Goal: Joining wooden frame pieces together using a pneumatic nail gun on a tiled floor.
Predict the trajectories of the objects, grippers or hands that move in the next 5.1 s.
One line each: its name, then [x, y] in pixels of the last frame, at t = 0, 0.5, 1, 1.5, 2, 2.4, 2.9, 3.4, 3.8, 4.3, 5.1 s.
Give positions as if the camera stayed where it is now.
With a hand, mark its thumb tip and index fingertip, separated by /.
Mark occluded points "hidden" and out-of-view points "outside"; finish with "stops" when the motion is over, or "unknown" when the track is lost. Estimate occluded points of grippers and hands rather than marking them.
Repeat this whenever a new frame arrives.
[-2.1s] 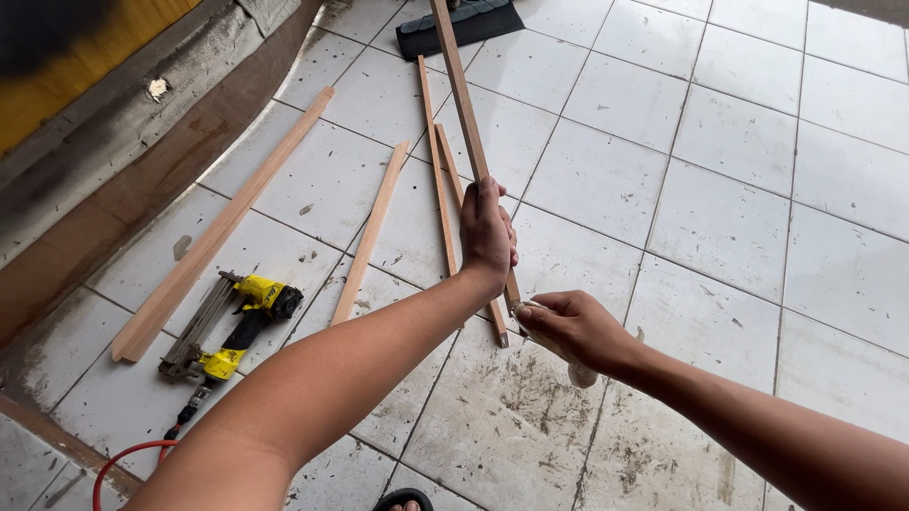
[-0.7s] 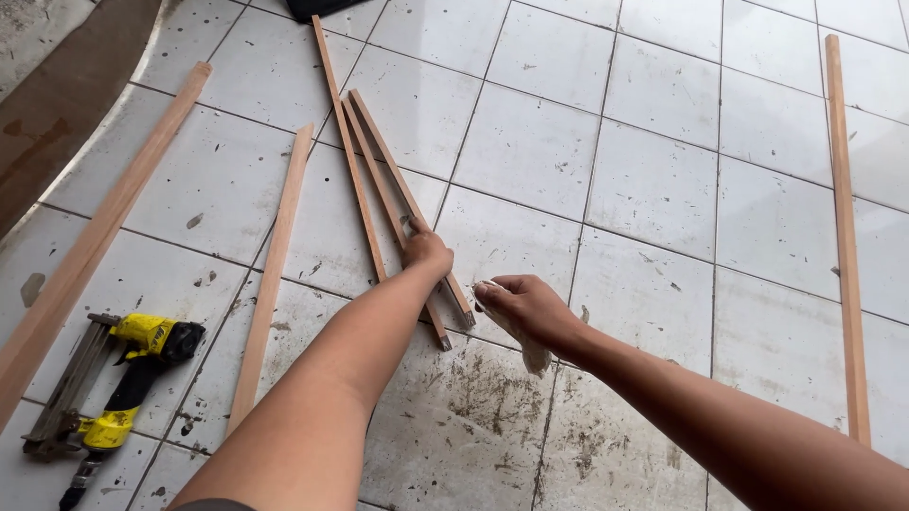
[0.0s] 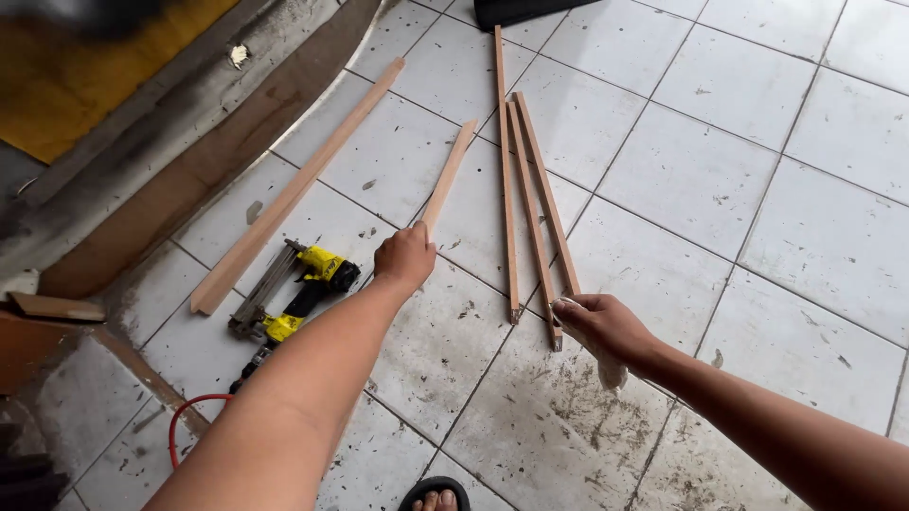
long mitered wooden strip: [425, 230] [411, 282] [495, 198] [499, 198] [486, 200] [476, 174] [476, 184] [482, 190] [480, 201] stops
small white plastic glue bag: [599, 355] [567, 371] [609, 374] [585, 371] [582, 374] [584, 376] [556, 351] [550, 330] [554, 339] [564, 356] [554, 369]
left hand: [430, 245]/[420, 244] [413, 350]/[396, 339] [490, 193]/[500, 214] [516, 213]/[510, 216] [500, 226]/[496, 225] [496, 209]/[490, 207] [498, 216]/[493, 212] [502, 220]/[497, 216] stops
right hand: [549, 309]/[549, 325] [517, 331]/[516, 346] [578, 340]/[585, 364] [548, 348]/[558, 376] [537, 343]/[552, 374] [540, 354]/[548, 380] [539, 351]/[544, 374] [541, 338]/[546, 361] [543, 343]/[550, 364] [564, 360]/[571, 370] [556, 366]/[559, 375]

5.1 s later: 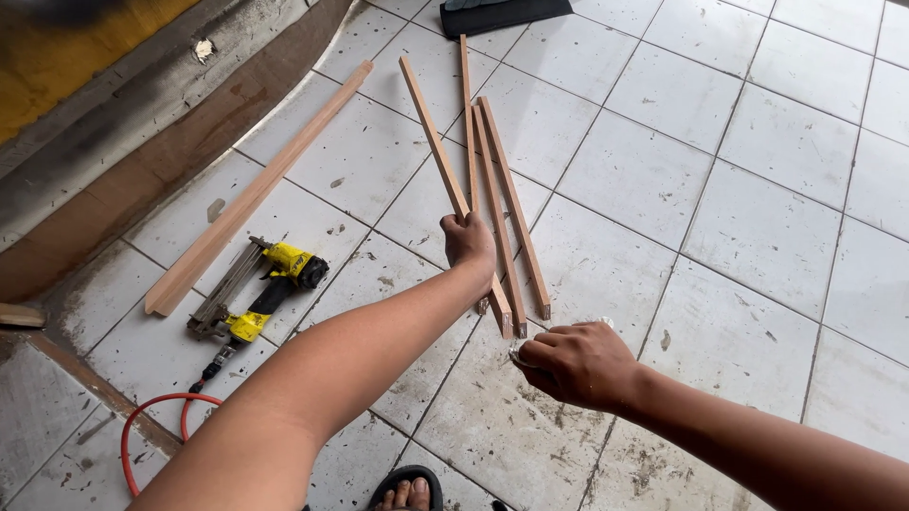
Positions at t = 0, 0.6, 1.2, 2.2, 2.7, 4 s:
long mitered wooden strip: [456, 199] [467, 205] [463, 207] [455, 200] [517, 187] [517, 187]
small white plastic glue bag: [528, 358] [527, 317] [550, 295] [590, 347] [350, 346] [265, 470]
left hand: [473, 222]/[469, 222] [482, 228]/[476, 227] [477, 228]/[470, 229] [468, 252]/[447, 247] [342, 308]/[361, 332] [250, 364]/[228, 333]
right hand: [531, 354]/[533, 362] [525, 318]/[535, 326] [553, 297]/[566, 302] [584, 370]/[583, 328] [351, 308]/[357, 304] [350, 359]/[330, 311]

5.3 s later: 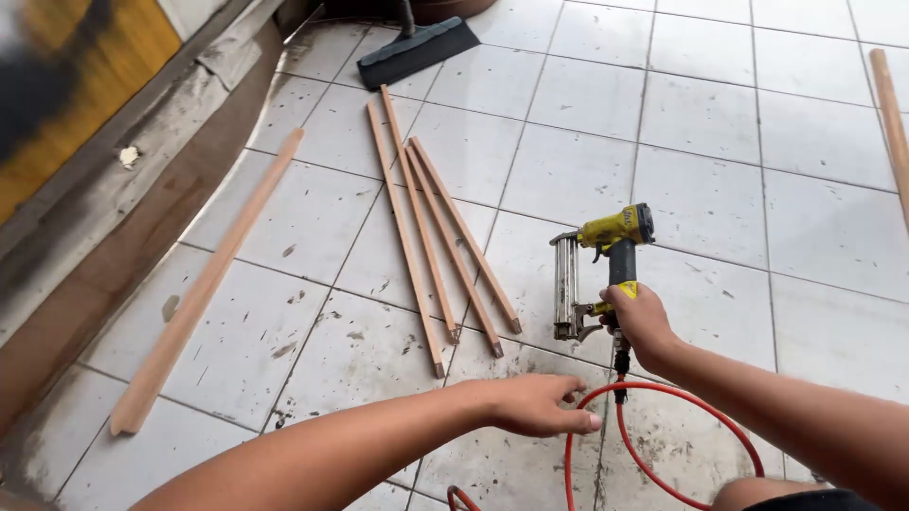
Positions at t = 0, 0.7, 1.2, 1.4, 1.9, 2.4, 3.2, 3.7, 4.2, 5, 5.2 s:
short mitered wooden strip: [464, 233] [464, 233] [464, 233] [464, 233] [464, 233] [464, 233] [470, 224] [406, 263] [326, 309] [327, 318] [327, 318]
short mitered wooden strip: [453, 247] [453, 247] [453, 247] [453, 247] [453, 247] [453, 247] [458, 241] [400, 275] [319, 319] [320, 326] [320, 326]
long mitered wooden strip: [418, 209] [418, 209] [418, 209] [418, 209] [418, 209] [418, 209] [425, 201] [346, 226] [267, 270] [258, 243] [258, 243]
long mitered wooden strip: [403, 236] [403, 236] [403, 236] [403, 236] [403, 236] [403, 236] [409, 232] [341, 247] [286, 288] [259, 274] [331, 210]
yellow and black pneumatic nail gun: [608, 270] [835, 405] [893, 355] stops
left hand: [591, 421]/[577, 398] [645, 284]/[651, 270] [471, 228]/[457, 223] [406, 294]/[395, 294] [442, 256]/[416, 247] [406, 105]/[367, 96] [455, 281]/[412, 273] [338, 343]/[324, 333] [291, 393]/[276, 388] [250, 352]/[237, 362] [295, 309]/[291, 322]
right hand: [609, 294]/[610, 298] [753, 437]/[766, 470] [647, 293]/[672, 287] [530, 217]/[542, 213] [500, 245]/[508, 229] [469, 122]/[478, 103] [468, 286]/[500, 264] [404, 335]/[419, 306] [309, 379]/[338, 336] [372, 299]/[393, 293] [403, 265]/[416, 254]

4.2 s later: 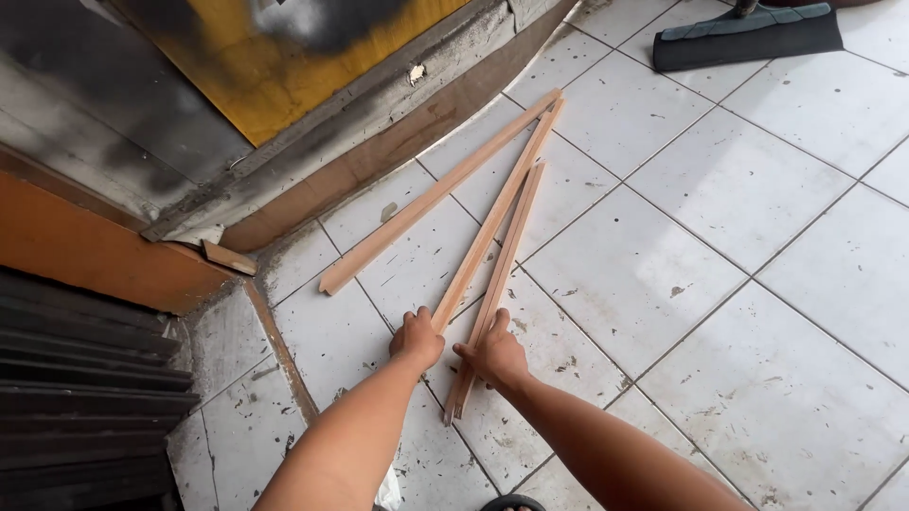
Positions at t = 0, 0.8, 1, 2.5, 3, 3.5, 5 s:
long mitered wooden strip: [484, 241] [546, 280] [546, 280] [490, 264] [490, 238] [678, 382] [486, 242]
long mitered wooden strip: [474, 243] [463, 223] [559, 198] [687, 259] stops
left hand: [435, 337]/[426, 325] [425, 289]/[410, 289] [481, 278]/[470, 285] [438, 337]/[430, 327] [393, 311]/[392, 301] [439, 314]/[453, 309] [462, 353]/[455, 346]
right hand: [458, 342]/[500, 317] [557, 312]/[576, 313] [611, 299]/[627, 291] [691, 377]/[720, 331] [701, 346]/[735, 285] [664, 401]/[650, 320] [606, 334]/[616, 319]

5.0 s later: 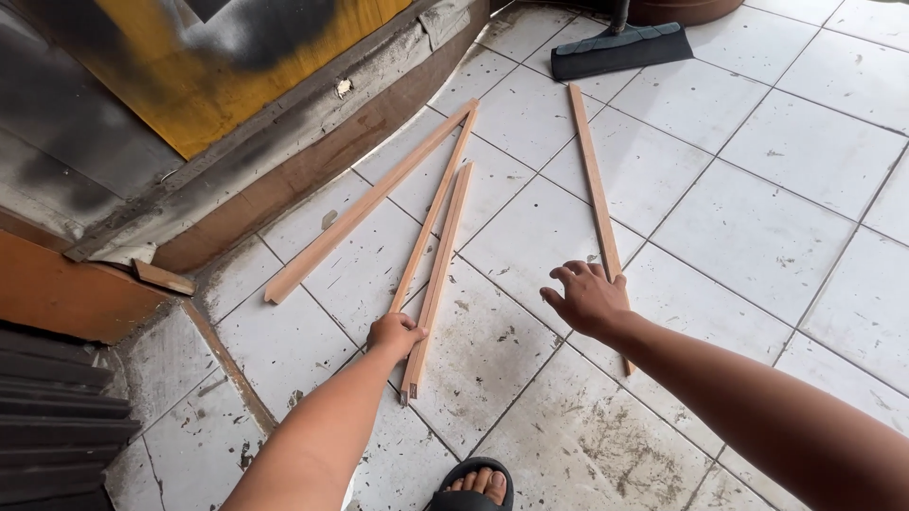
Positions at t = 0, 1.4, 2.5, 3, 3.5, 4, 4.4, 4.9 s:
short mitered wooden strip: [442, 277] [621, 249] [864, 351] [867, 365] [851, 339] [845, 310] stops
long mitered wooden strip: [430, 223] [494, 116] [494, 116] [494, 116] [494, 116] hidden hidden hidden
long mitered wooden strip: [601, 223] [601, 223] [612, 204] [614, 203] [607, 207] [577, 226] stops
left hand: [419, 334]/[412, 330] [558, 287]/[578, 264] [683, 366]/[684, 353] [686, 362]/[690, 351] [701, 367]/[695, 356] [727, 374]/[728, 363] [750, 380]/[753, 362] [749, 377]/[742, 361]
right hand: [545, 288]/[553, 277] [702, 335]/[716, 325] [748, 369]/[744, 354] [739, 368]/[729, 360] [742, 366]/[736, 356] [773, 373]/[794, 373] [775, 388]/[774, 389] [772, 385]/[765, 392]

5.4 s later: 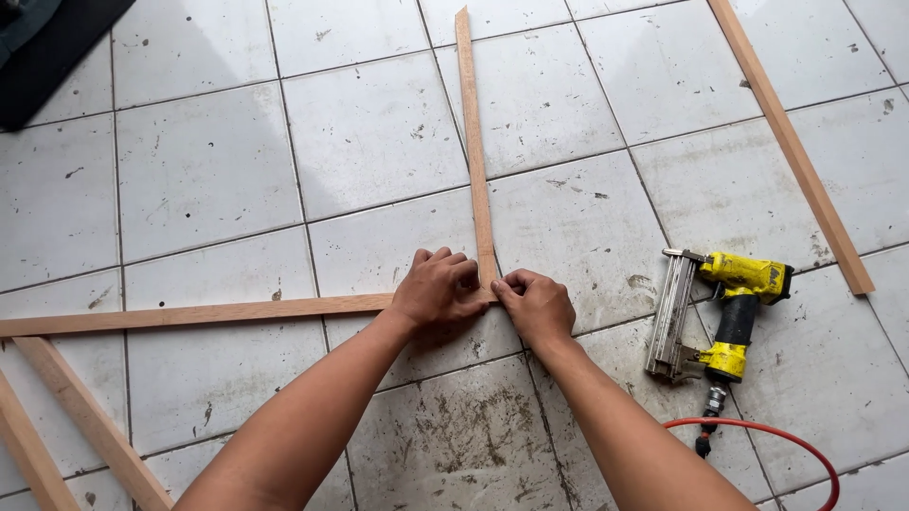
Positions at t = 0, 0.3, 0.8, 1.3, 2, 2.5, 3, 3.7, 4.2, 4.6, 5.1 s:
left hand: [484, 300]/[469, 287] [484, 302]/[491, 267] [484, 301]/[490, 274] stops
right hand: [502, 287]/[503, 291] [500, 288]/[501, 290] [497, 294]/[504, 295] [499, 292]/[503, 297] [501, 301]/[505, 299] [508, 307]/[508, 298] [511, 308]/[515, 313] [501, 324]/[490, 325] [501, 313]/[502, 306] [506, 308]/[506, 296] [495, 289]/[500, 303]

